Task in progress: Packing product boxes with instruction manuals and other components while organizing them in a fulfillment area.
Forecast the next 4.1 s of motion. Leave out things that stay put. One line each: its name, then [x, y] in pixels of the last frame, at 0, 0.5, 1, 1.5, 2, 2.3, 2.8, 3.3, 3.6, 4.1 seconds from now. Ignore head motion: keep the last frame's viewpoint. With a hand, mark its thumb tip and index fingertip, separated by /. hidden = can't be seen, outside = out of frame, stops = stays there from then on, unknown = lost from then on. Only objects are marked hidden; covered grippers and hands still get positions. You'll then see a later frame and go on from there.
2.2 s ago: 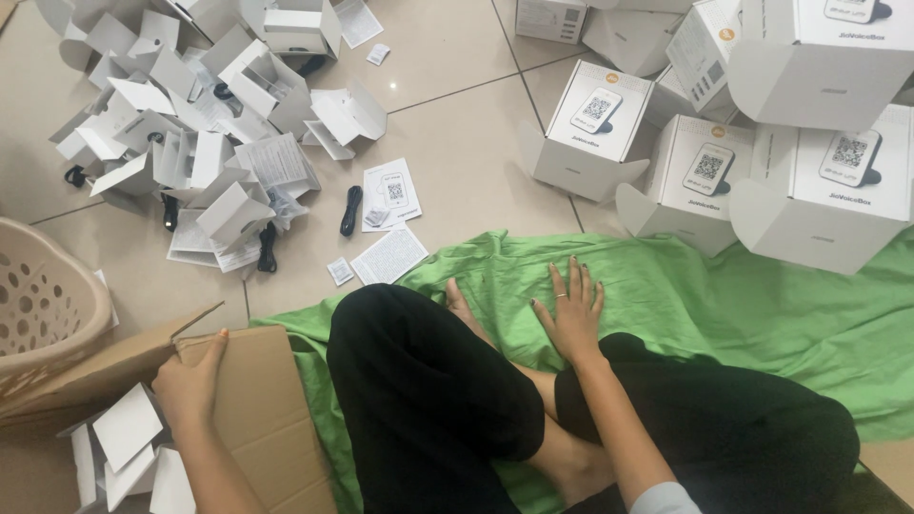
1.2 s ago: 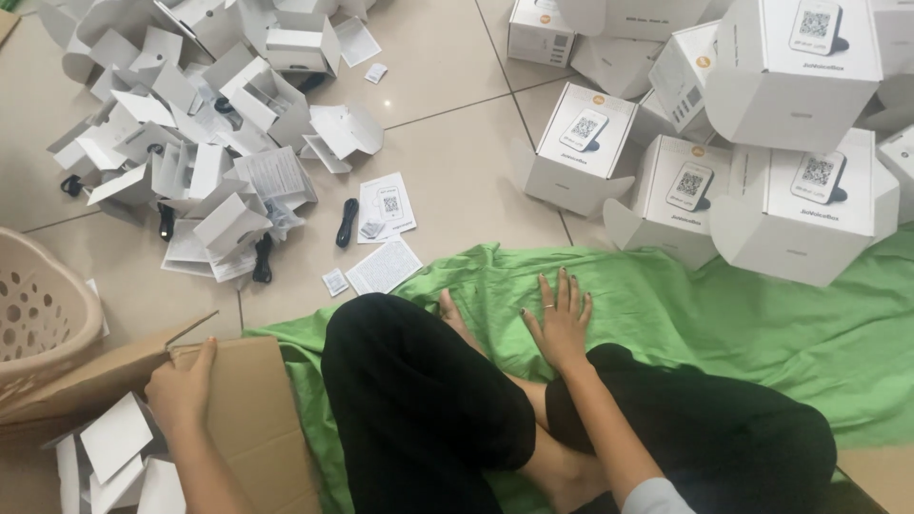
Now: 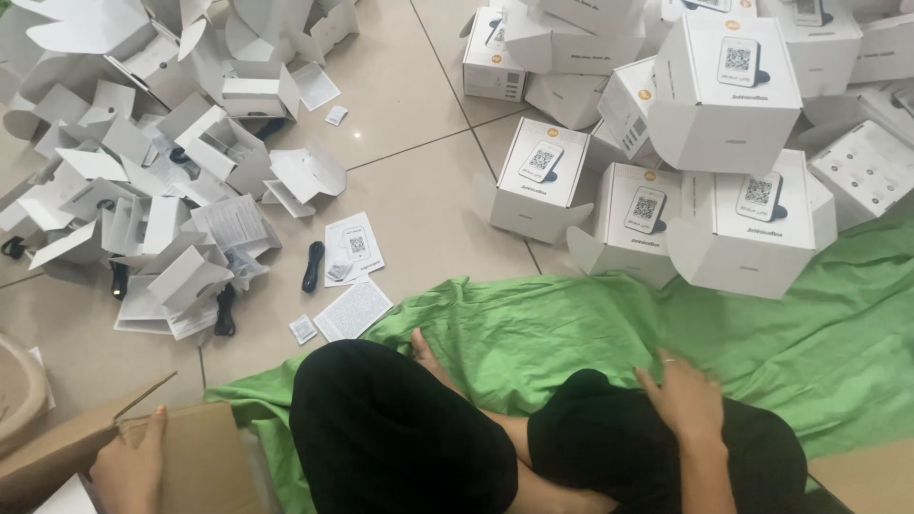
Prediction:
left hand: [162, 409]/[144, 432] [187, 427]/[141, 439] [164, 412]/[132, 427] [162, 411]/[131, 434] [164, 412]/[129, 435] [164, 413]/[135, 438] [164, 412]/[140, 439] [164, 412]/[136, 433] [165, 412]/[142, 436] [164, 407]/[125, 420]
right hand: [641, 371]/[667, 352] [618, 371]/[644, 353] [734, 295]/[774, 289] [764, 317]/[745, 303] [731, 307]/[735, 302] [733, 306]/[729, 304] [729, 311]/[724, 303] [735, 312]/[729, 306] [739, 312]/[732, 306] [745, 310]/[730, 304]

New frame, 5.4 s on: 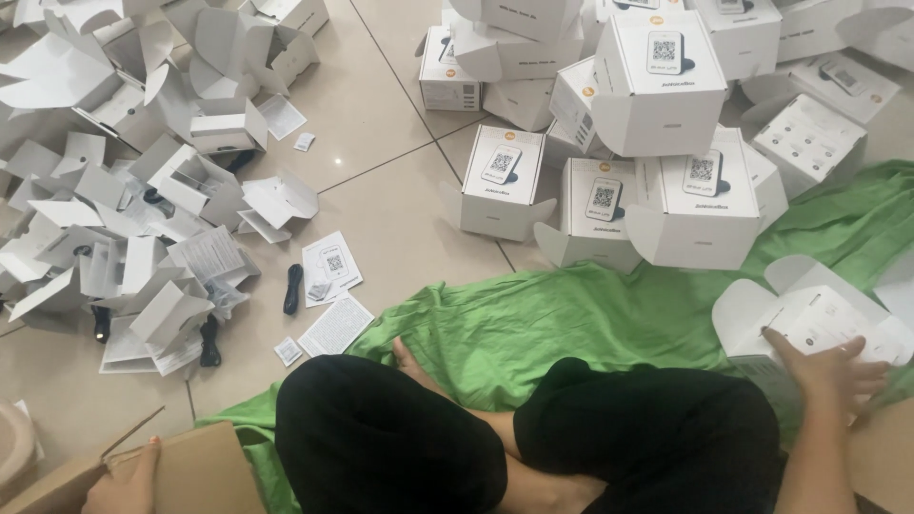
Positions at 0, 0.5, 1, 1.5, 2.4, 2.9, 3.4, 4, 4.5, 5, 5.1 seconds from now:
white product box with icon panel: [807, 326] [838, 287] [797, 236] [464, 286] [464, 286] [467, 271] [474, 282] [546, 322] stops
open white product box: hidden hidden hidden [801, 396] [801, 396] [823, 367] [816, 155] [373, 233] stops
left hand: [159, 444]/[129, 450] [162, 436]/[127, 455] [167, 427]/[135, 464] [167, 427]/[140, 464] [196, 367]/[164, 384] [475, 273]/[434, 244] [478, 288]/[442, 255] [434, 296]/[440, 290] [492, 307]/[465, 255] [713, 358]/[691, 301] [681, 340]/[660, 292]
right hand: [768, 338]/[875, 347] [826, 303]/[860, 312] [769, 292]/[869, 295] [561, 350]/[592, 342] [682, 308]/[727, 285] [808, 359]/[905, 327] [804, 283]/[866, 281] [460, 292]/[465, 256] outside/[847, 276] outside outside

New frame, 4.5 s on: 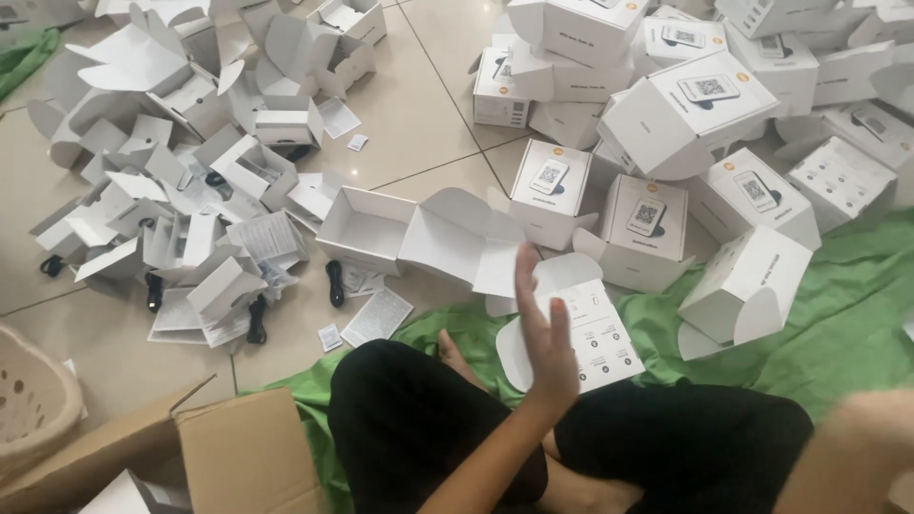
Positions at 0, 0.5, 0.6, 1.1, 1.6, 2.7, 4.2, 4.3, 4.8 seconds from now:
white product box with icon panel: [578, 331] [578, 331] [578, 331] [578, 331] [578, 331] [567, 326] [561, 350] [533, 356] [555, 383]
open white product box: hidden outside outside outside outside [401, 133] stops
left hand: [555, 295]/[526, 249] [751, 363]/[730, 312] [721, 346]/[700, 301] [688, 330]/[673, 298] [616, 308]/[605, 278] [527, 303]/[511, 281] [504, 304]/[522, 275] [470, 312]/[511, 275] [539, 328]/[504, 315]
right hand: outside/[876, 303] outside outside [773, 393]/[812, 368] outside [580, 340]/[628, 308] [651, 413]/[632, 324] [599, 433]/[605, 323] [601, 336]/[598, 338]

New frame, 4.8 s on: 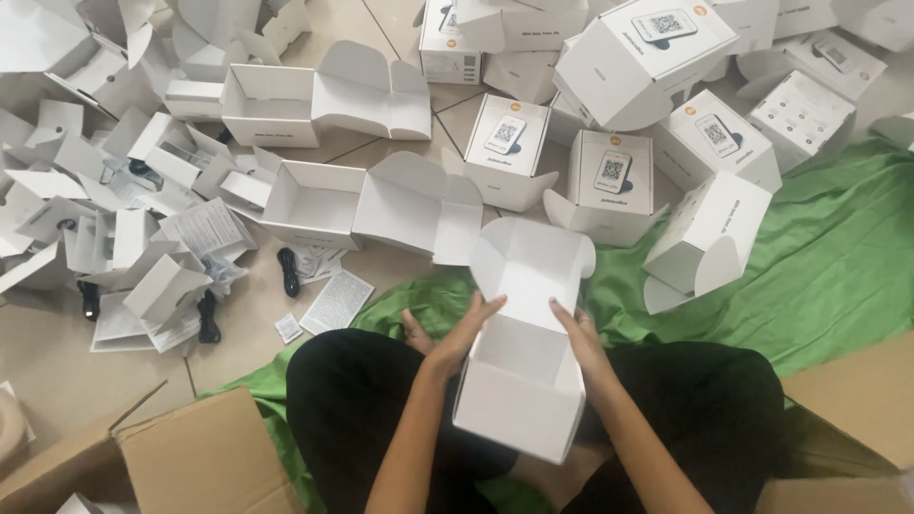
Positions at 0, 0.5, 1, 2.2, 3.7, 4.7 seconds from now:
white product box with icon panel: [523, 350] [524, 266] [527, 250] [488, 256] stops
left hand: [498, 300]/[464, 288] [495, 292]/[478, 265] [492, 286]/[480, 283] outside outside/[883, 492] outside
right hand: [561, 302]/[560, 303] [564, 248]/[562, 245] [554, 292]/[577, 270] outside outside [850, 464]/outside

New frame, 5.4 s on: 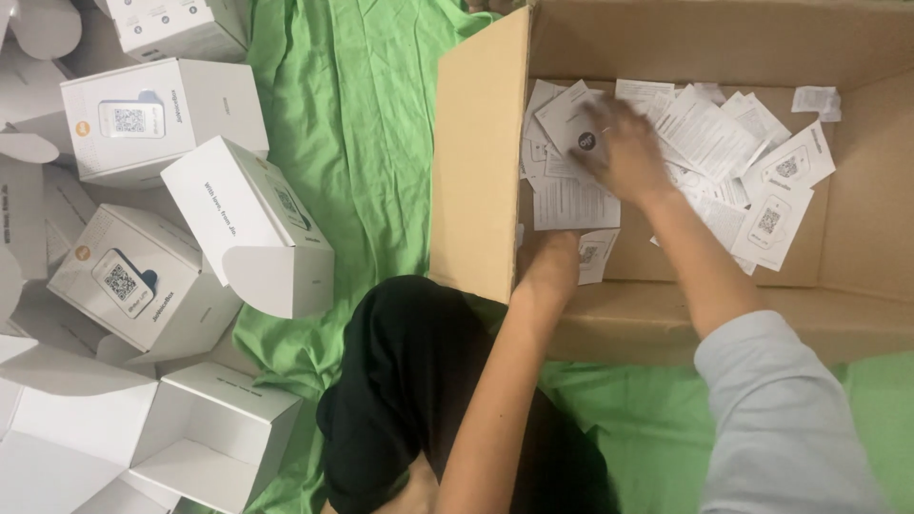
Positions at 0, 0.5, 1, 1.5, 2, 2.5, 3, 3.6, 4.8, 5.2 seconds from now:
white Jio logo leaflet: [574, 126] [575, 127] [646, 144] [628, 124] [579, 139] [583, 142] [587, 156] [634, 145] [631, 150] [596, 170]
white QR code leaflet: [588, 254] [564, 197] [562, 189] [581, 191] [613, 158] [632, 134] [624, 150] hidden [577, 144] [571, 144]
pile of white paper leaflets: [707, 160] [748, 202] [748, 202] [748, 202] [748, 202] [722, 184] [733, 198] stops
left hand: [566, 257]/[569, 251] [532, 182]/[523, 163] [548, 201]/[552, 181] [558, 172]/[564, 178] [564, 178]/[551, 166] [560, 178]/[551, 171] [564, 175]/[563, 181] [559, 176]/[554, 151] [551, 195]/[560, 160] [579, 185]/[561, 168]
right hand: [576, 157]/[600, 100] [592, 148]/[588, 121] [670, 148]/[675, 145] [669, 146]/[657, 144] [661, 161]/[662, 134] [621, 144]/[606, 140] [614, 137]/[623, 95] [659, 107]/[650, 112] [671, 92]/[661, 107] [618, 130]/[617, 107]

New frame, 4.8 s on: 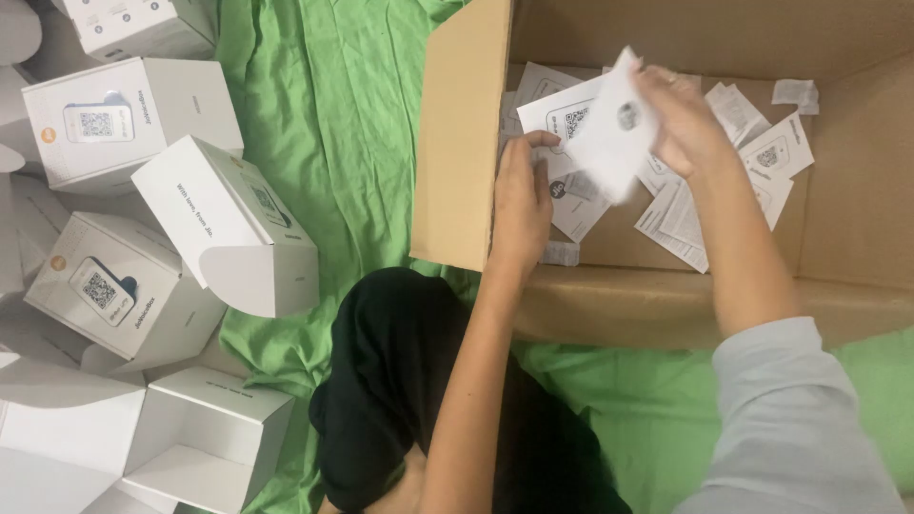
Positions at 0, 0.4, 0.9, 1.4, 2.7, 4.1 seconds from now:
white Jio logo leaflet: [614, 126] [580, 147] [574, 141] [573, 139] [554, 152] [546, 153]
white QR code leaflet: [560, 121] [553, 121] [540, 118] [539, 113] [529, 121] [521, 119]
left hand: [537, 174]/[544, 139] [563, 162]/[545, 146] [550, 161]/[536, 149] [547, 158]/[534, 146] [528, 166]/[523, 148] [518, 170]/[516, 132]
right hand: [651, 64]/[642, 80] [601, 106]/[599, 83] [533, 217]/[538, 142] [622, 147]/[657, 101] [550, 168]/[586, 109] [581, 182]/[570, 145]

